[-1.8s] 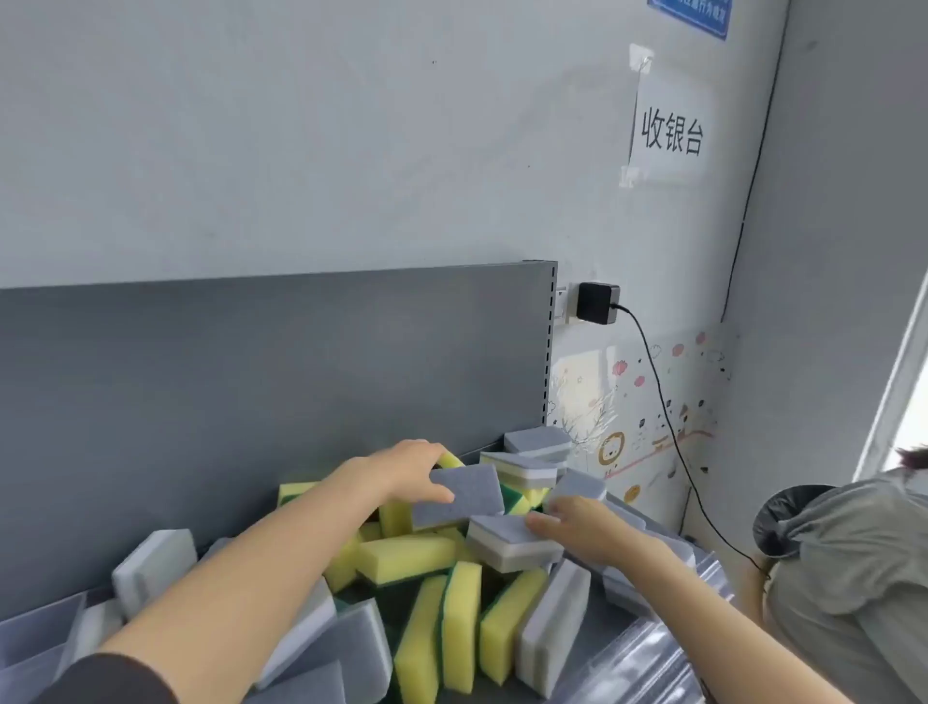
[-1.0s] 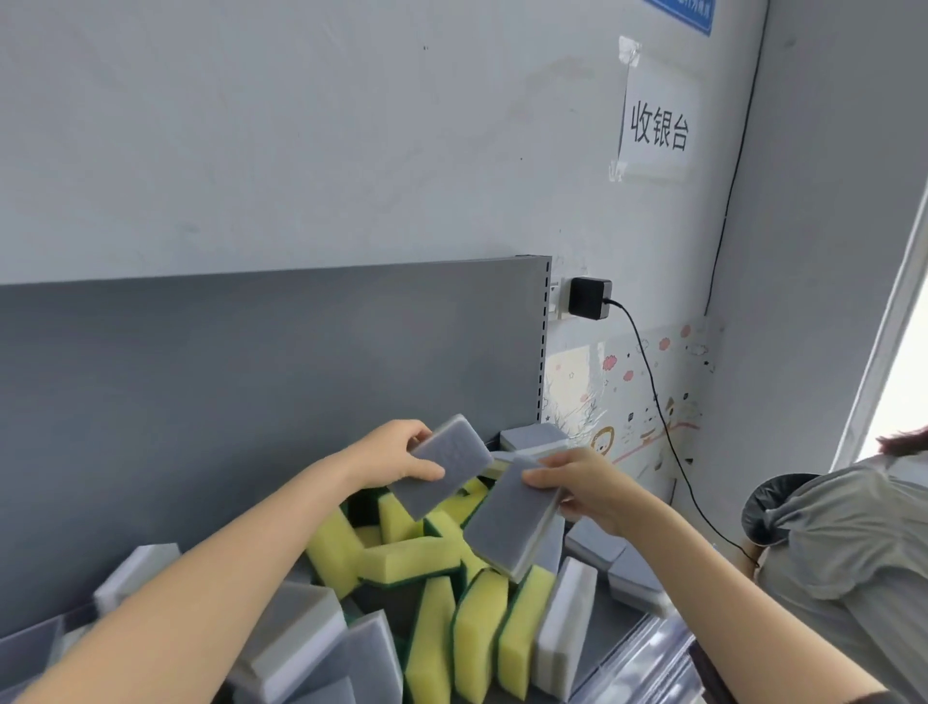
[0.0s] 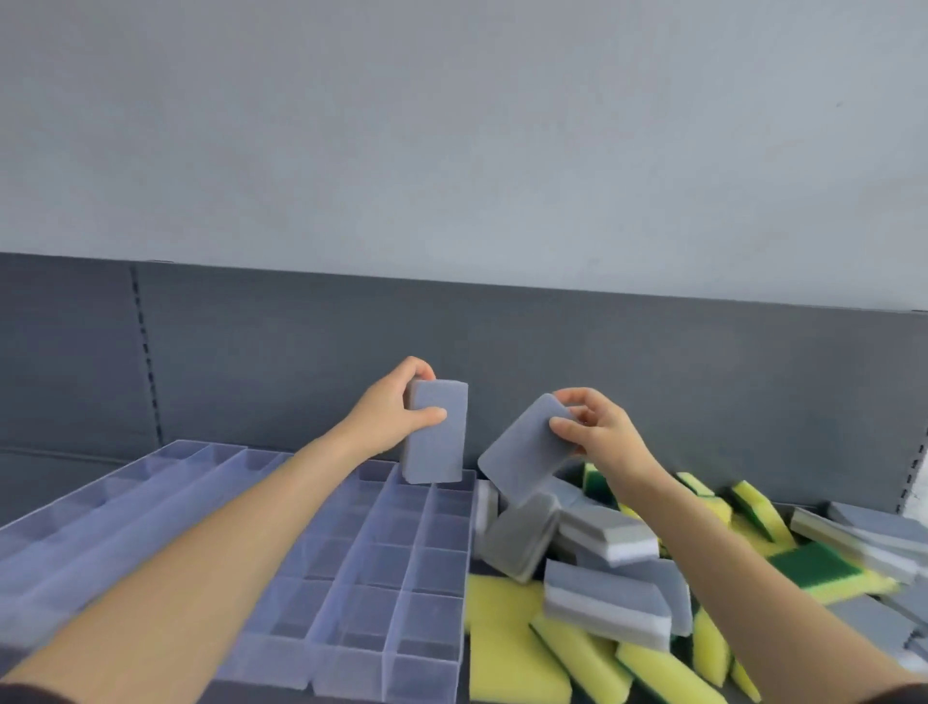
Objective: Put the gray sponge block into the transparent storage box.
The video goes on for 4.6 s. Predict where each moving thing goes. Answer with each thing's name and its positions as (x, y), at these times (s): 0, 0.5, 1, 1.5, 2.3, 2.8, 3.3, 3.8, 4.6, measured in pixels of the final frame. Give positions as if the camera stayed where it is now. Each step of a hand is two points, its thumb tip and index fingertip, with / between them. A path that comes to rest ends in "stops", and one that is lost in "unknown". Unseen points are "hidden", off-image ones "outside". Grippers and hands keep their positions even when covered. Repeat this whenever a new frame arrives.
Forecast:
gray sponge block: (435, 431) (171, 451) (97, 440) (107, 410) (178, 430) (188, 443) (177, 439) (165, 435) (165, 435)
gray sponge block: (528, 449) (282, 455) (213, 442) (210, 420) (212, 437) stops
left hand: (442, 409)/(431, 389) (190, 417)/(176, 405) (89, 421)/(101, 392) (96, 392)/(117, 378) (183, 411)/(205, 403) (183, 431)/(205, 425) (191, 420)/(214, 399) (285, 450)/(310, 425) (514, 540)/(534, 500)
right hand: (550, 422)/(549, 406) (318, 428)/(314, 412) (238, 414)/(252, 394) (227, 399)/(234, 381) (228, 423)/(224, 409) (222, 434)/(219, 421) (242, 442)/(261, 419) (339, 482)/(370, 459) (606, 607)/(638, 558)

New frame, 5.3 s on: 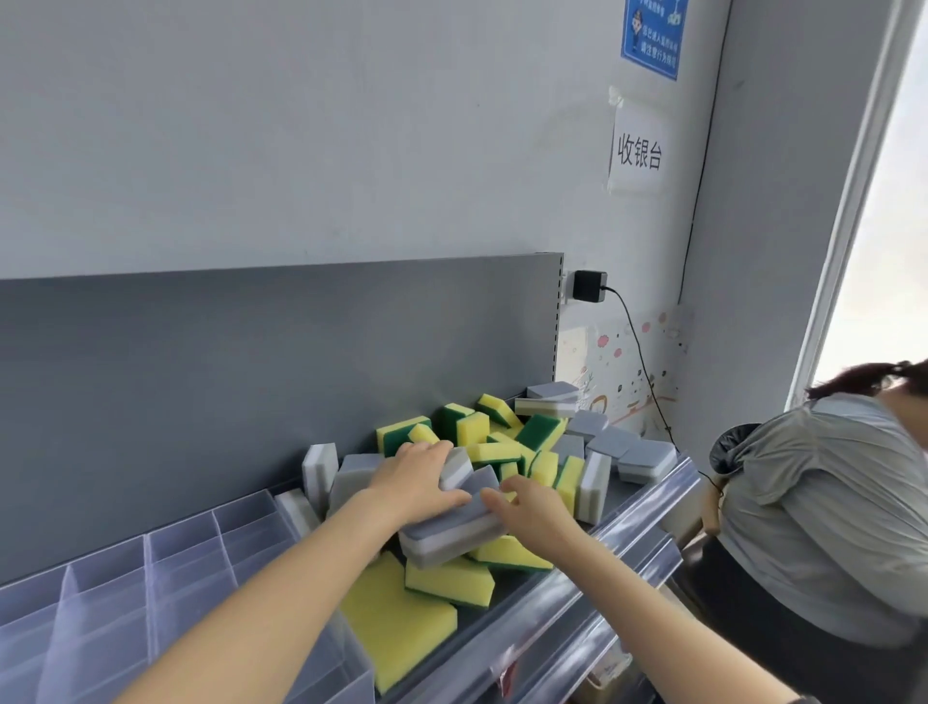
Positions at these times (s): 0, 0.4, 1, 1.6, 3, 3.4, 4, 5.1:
gray sponge block: (455, 467) (445, 457) (371, 450) (126, 564) outside outside outside hidden
gray sponge block: (452, 531) (456, 534) (435, 509) (281, 562) outside outside outside outside
left hand: (471, 491)/(452, 438) (441, 464)/(437, 444) (360, 433)/(375, 407) (90, 532)/(129, 499) outside outside outside outside
right hand: (483, 488)/(498, 480) (475, 495)/(480, 506) (458, 474)/(457, 463) (310, 525)/(306, 505) outside outside outside outside

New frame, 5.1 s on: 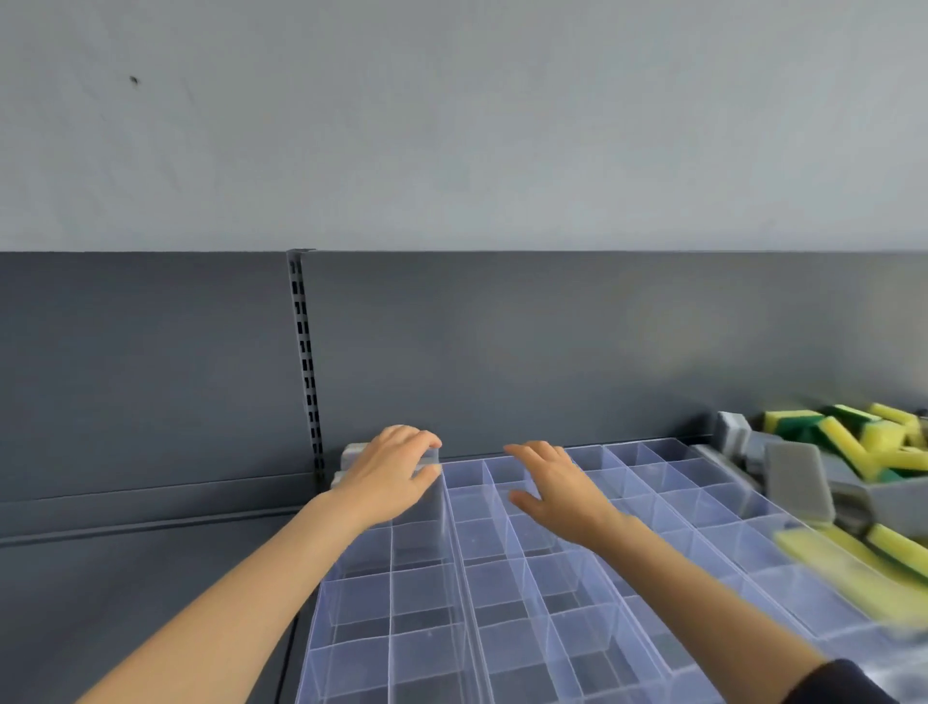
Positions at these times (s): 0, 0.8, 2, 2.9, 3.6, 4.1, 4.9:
gray sponge block: outside outside outside outside outside outside (872, 375)
left hand: (435, 456)/(441, 436) (708, 480)/(686, 451) outside outside outside/(924, 429) outside (875, 360)/(880, 344)
right hand: (506, 484)/(503, 437) (857, 524)/(849, 471) outside outside outside outside (927, 366)/(917, 346)

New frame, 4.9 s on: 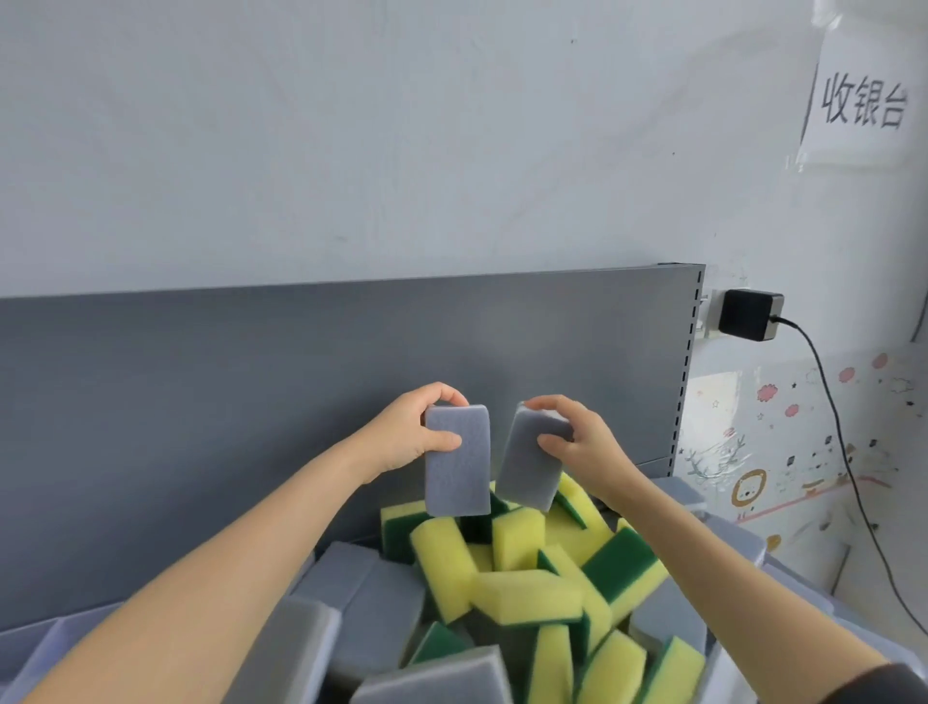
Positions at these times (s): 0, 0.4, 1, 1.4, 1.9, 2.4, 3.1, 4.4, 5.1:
gray sponge block: (457, 460) (320, 522) outside outside hidden hidden outside outside hidden
gray sponge block: (532, 457) (411, 511) outside outside hidden hidden outside hidden outside
left hand: (460, 437)/(467, 413) (332, 490)/(345, 460) (48, 673)/(83, 611) outside unknown
right hand: (544, 435)/(524, 408) (442, 472)/(410, 438) (272, 631)/(219, 576) outside outside outside outside outside outside

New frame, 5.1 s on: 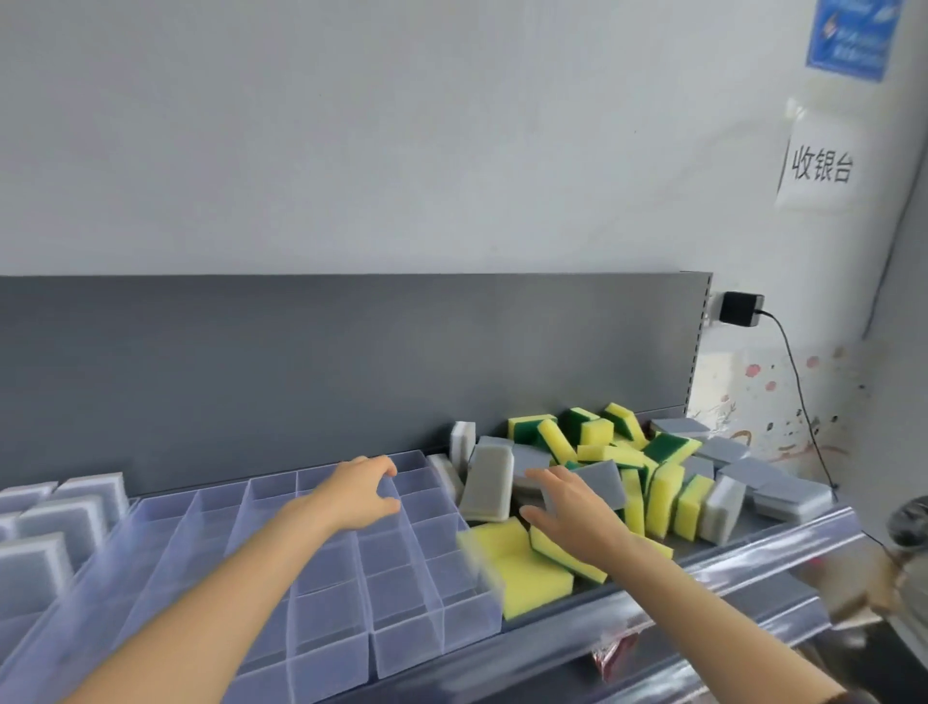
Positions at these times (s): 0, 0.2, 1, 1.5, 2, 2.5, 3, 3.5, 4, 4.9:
gray sponge block: (722, 450) (722, 450) (722, 450) (722, 450) (722, 450) (715, 457) (716, 426) (691, 371) (601, 382) (454, 441)
gray sponge block: (754, 473) (754, 473) (754, 473) (754, 473) (754, 473) (747, 472) (751, 452) (741, 402) (658, 403) (545, 420)
left hand: (396, 495)/(395, 466) (453, 479)/(448, 455) (601, 421)/(598, 406) (647, 404)/(644, 394) (722, 430)/(715, 415) (730, 460)/(725, 440) (727, 425)/(724, 408) (687, 360)/(687, 349) (602, 366)/(600, 356) (451, 417)/(448, 402)
right hand: (516, 500)/(518, 463) (583, 492)/(580, 457) (703, 448)/(711, 427) (742, 430)/(747, 416) (752, 462)/(770, 465) (746, 471)/(764, 474) (746, 451)/(750, 439) (739, 397)/(738, 383) (659, 394)/(658, 379) (539, 397)/(537, 384)

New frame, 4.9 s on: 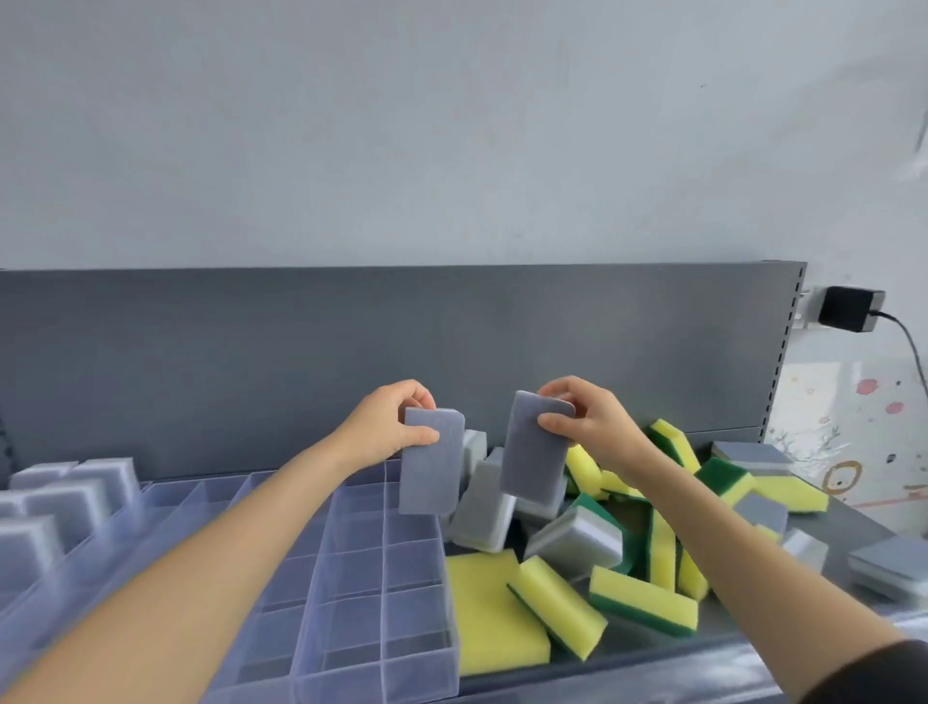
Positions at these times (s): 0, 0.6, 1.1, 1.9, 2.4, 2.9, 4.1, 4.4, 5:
gray sponge block: (431, 462) (129, 505) outside outside outside outside hidden hidden hidden
gray sponge block: (536, 447) (275, 469) outside outside outside outside hidden hidden hidden
left hand: (435, 433)/(430, 416) (143, 469)/(130, 449) outside outside outside (111, 540)/(142, 485) (571, 473)/(578, 442) (605, 462)/(613, 433) (704, 439)/(707, 426)
right hand: (540, 417)/(537, 401) (290, 431)/(278, 418) outside outside outside (216, 540)/(250, 486) (676, 512)/(697, 472) (713, 499)/(739, 466) (832, 492)/(850, 467)

